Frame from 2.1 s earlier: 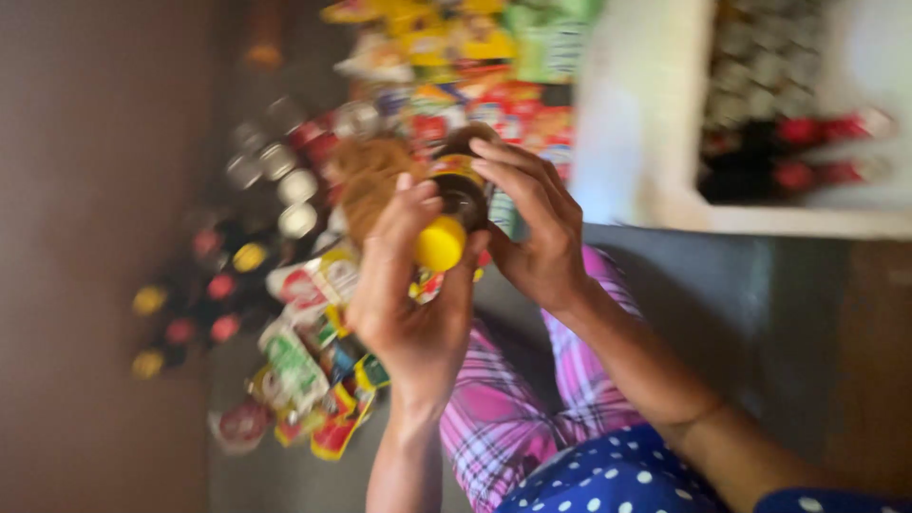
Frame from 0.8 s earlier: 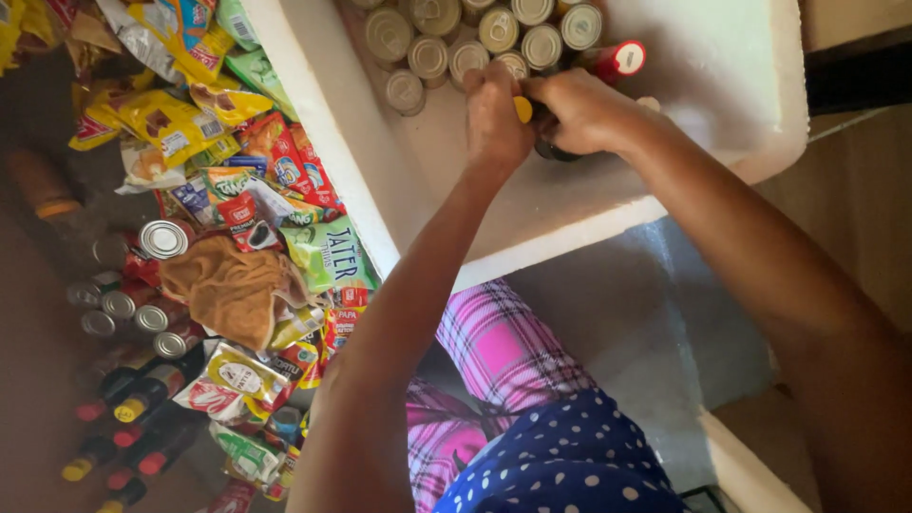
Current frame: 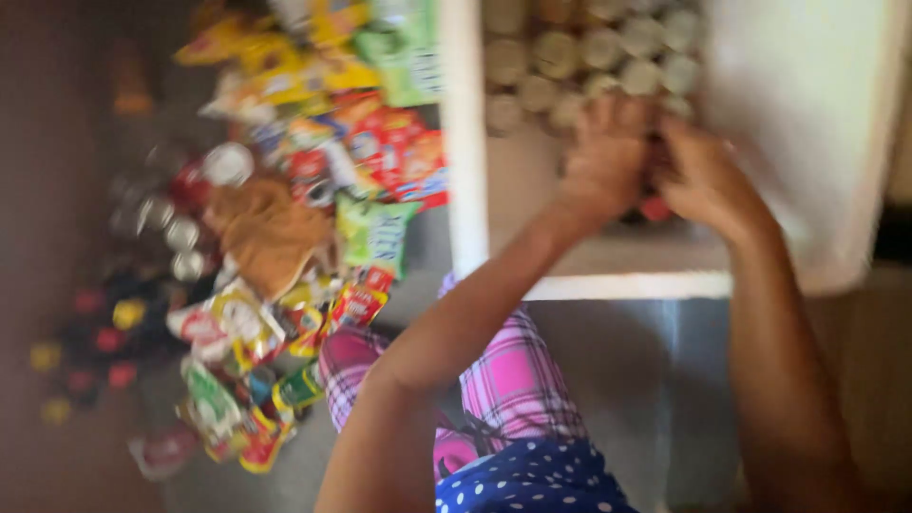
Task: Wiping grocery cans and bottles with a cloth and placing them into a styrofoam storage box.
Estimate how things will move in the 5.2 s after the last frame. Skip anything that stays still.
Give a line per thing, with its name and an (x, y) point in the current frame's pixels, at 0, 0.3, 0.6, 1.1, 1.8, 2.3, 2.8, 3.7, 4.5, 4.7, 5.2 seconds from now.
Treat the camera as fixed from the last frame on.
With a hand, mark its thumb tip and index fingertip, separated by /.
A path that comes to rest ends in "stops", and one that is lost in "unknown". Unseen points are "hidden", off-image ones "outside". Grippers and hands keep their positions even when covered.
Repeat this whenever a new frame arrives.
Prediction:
orange cloth: (268, 232) (268, 232) (268, 232) (268, 232) (257, 228) (291, 188) (311, 239) (309, 231) (282, 271) (311, 280) (298, 344)
yellow-capped sauce bottle: (71, 400) (71, 400) (71, 400) (71, 400) (77, 400) (122, 463) (215, 360) (254, 346) (238, 379) (282, 386) (169, 329)
left hand: (627, 166)/(635, 103) (525, 190)/(521, 120) (243, 294)/(171, 268) (53, 450)/outside (37, 427)/(5, 452) outside (102, 440)/(132, 398) (137, 459)/(177, 391) (138, 436)/(173, 400) (163, 444)/(205, 412) (2, 497)/(22, 428)
right hand: (655, 163)/(645, 126) (553, 188)/(534, 107) (261, 293)/(182, 250) (43, 451)/outside (123, 319)/(82, 306) (248, 274)/(225, 255) (176, 351)/(156, 316) (59, 412)/(71, 375) (82, 412)/(86, 360) (61, 407)/(69, 386) (72, 495)/(59, 411)

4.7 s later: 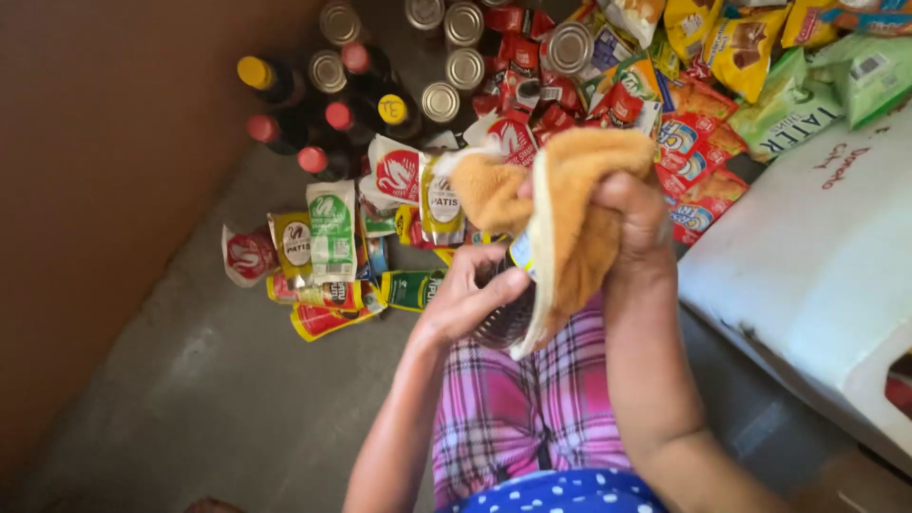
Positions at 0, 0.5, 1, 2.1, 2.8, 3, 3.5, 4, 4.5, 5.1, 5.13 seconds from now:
orange cloth: (570, 214) (501, 251) (638, 232) (536, 184) stops
yellow-capped sauce bottle: (513, 285) (521, 164) (512, 208) outside outside outside outside outside outside hidden hidden
left hand: (511, 274)/(519, 268) (440, 216)/(426, 153) (418, 188)/(452, 165) (909, 292)/outside outside outside (884, 391)/outside (896, 432)/(902, 430) outside (380, 192)/(341, 145) (365, 193)/(316, 147)
right hand: (593, 193)/(552, 168) (491, 268)/(539, 184) (690, 229)/(660, 168) (810, 262)/(897, 233) outside outside outside outside outside (462, 175)/(439, 119) (450, 174)/(426, 120)

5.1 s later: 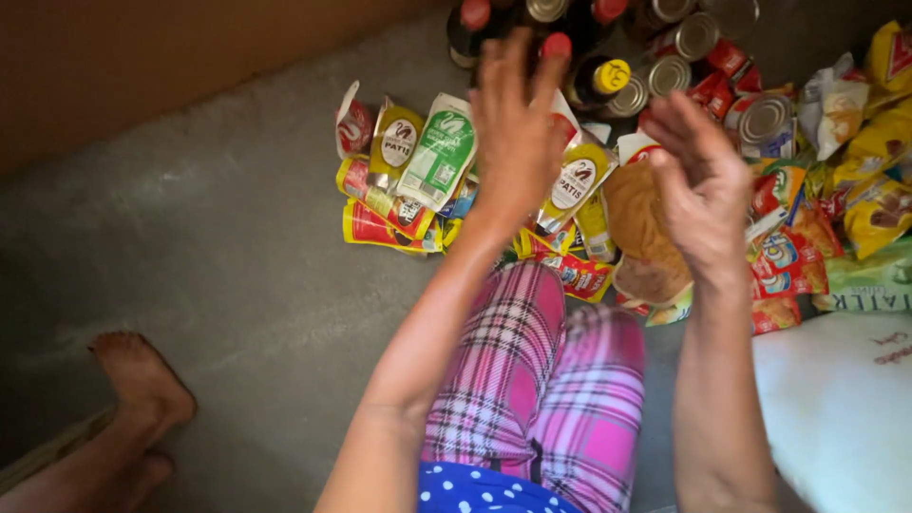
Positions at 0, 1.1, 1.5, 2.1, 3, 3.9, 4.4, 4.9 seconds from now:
orange cloth: (641, 221) (514, 238) (599, 200) (605, 240) (616, 289) (598, 299) (641, 269) (622, 237)
red-capped reddish-brown sauce bottle: (483, 88) (555, 139) (582, 231) (537, 287) (614, 281) (626, 261) (682, 247) (872, 378)
left hand: (562, 128)/(570, 58) (538, 178)/(515, 128) (568, 208)/(597, 203) (561, 231)/(591, 245) (602, 268)/(602, 253) (664, 228)/(670, 202) (724, 244)/(710, 208) (907, 451)/outside
right hand: (660, 160)/(683, 99) (526, 232)/(555, 164) (644, 162)/(687, 120) (683, 182)/(658, 174) (737, 251)/(724, 202) (654, 333)/(707, 247) (724, 269)/(797, 238) (846, 386)/outside

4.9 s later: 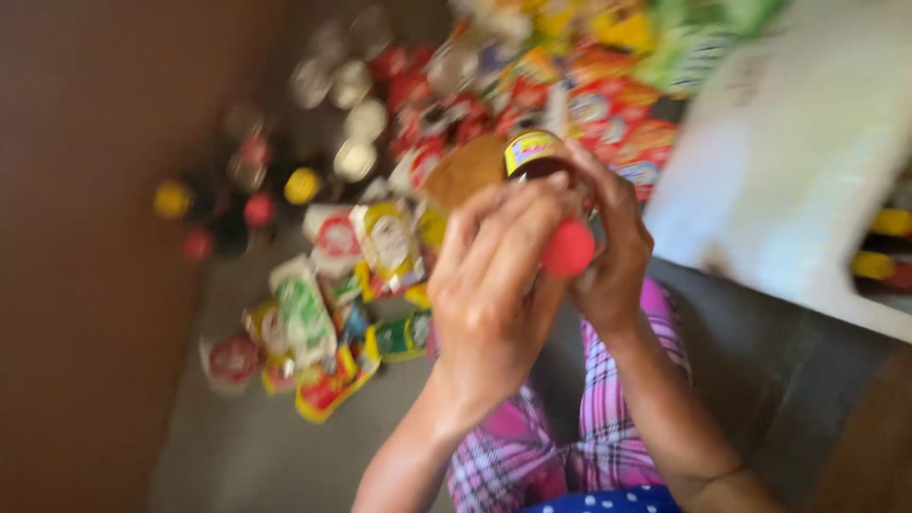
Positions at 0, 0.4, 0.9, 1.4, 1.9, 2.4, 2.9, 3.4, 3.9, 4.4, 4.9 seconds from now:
orange cloth: (465, 171) (465, 171) (465, 171) (465, 171) (465, 171) (465, 171) (465, 171) (465, 171) (499, 190) (347, 248) (385, 225)
red-capped reddish-brown sauce bottle: (549, 192) outside outside (911, 168) (885, 188) (824, 166) hidden hidden hidden hidden hidden
yellow-capped sauce bottle: (311, 187) (311, 187) (311, 187) (311, 187) (311, 187) (311, 187) (311, 187) (311, 187) (331, 180) (373, 276) (365, 262)
left hand: (569, 251)/(567, 201) outside outside (868, 164)/(892, 139) (860, 173)/(872, 157) outside (761, 160)/(795, 91) (297, 222)/(217, 184) (290, 216)/(250, 200) (342, 301)/(311, 281) (314, 319)/(267, 294)
right hand: (554, 209)/(587, 152) outside outside (885, 195)/(888, 174) (863, 210)/(857, 200) outside (728, 173)/(739, 108) (331, 232)/(285, 190) (465, 200)/(450, 176) (274, 313)/(263, 285) (320, 278)/(310, 236)

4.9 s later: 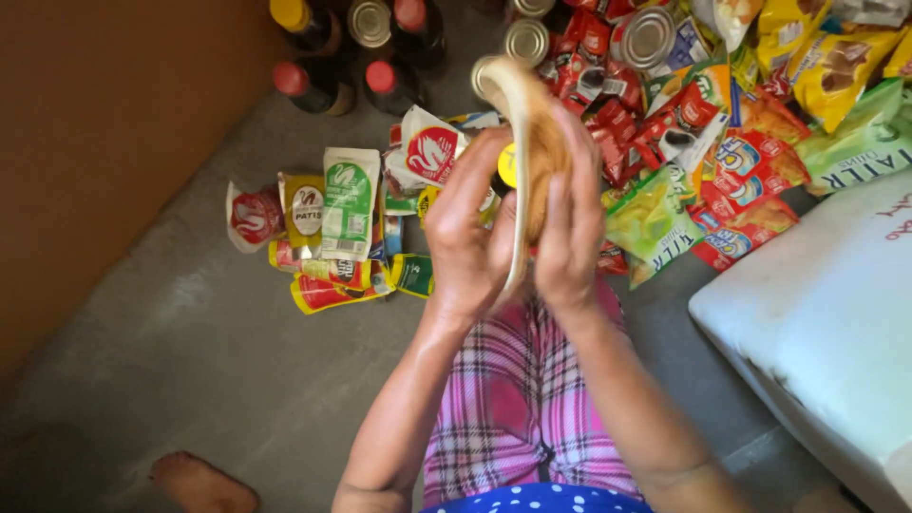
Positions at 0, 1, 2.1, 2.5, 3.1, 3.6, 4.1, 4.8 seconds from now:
orange cloth: (533, 157) (606, 166) (532, 219) (627, 239) (541, 191) (546, 237) (576, 166) (573, 157)
yellow-capped sauce bottle: (510, 178) (563, 171) (491, 158) (499, 207) (531, 231) (510, 157) (497, 197) outside
left hand: (524, 194)/(512, 140) (570, 230)/(541, 127) (491, 203)/(524, 158) (470, 262)/(533, 183) (536, 230)/(544, 182) (501, 191)/(524, 163) (468, 213)/(507, 178) outside
right hand: (564, 155)/(560, 111) (635, 199)/(666, 107) (548, 253)/(592, 173) (707, 262)/(657, 196) (537, 216)/(633, 87) (542, 251)/(602, 166) (605, 182)/(646, 124) outside

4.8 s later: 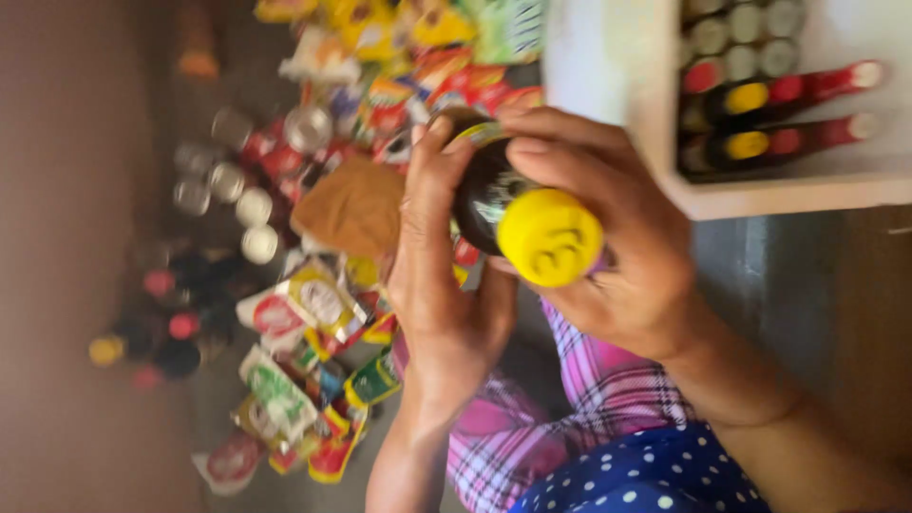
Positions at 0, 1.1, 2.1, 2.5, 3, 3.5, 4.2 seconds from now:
orange cloth: (352, 208) (352, 208) (352, 208) (352, 208) (352, 208) (352, 208) (322, 193)
yellow-capped sauce bottle: (510, 197) (719, 76) (709, 110) (782, 46) hidden hidden hidden
red-capped dark sauce bottle: (168, 363) (168, 363) (168, 363) (168, 363) (168, 363) (168, 363) (116, 421)
left hand: (504, 230)/(456, 154) (697, 108)/(691, 45) (692, 119)/(666, 45) (744, 84)/outside (251, 273)/(90, 266) (138, 411)/(30, 445) (108, 419)/(66, 467)
right hand: (484, 251)/(523, 150) (722, 101)/(742, 41) (710, 108)/(709, 98) (749, 72)/outside (319, 215)/(217, 163) (127, 378)/(53, 370) (274, 255)/(237, 242)

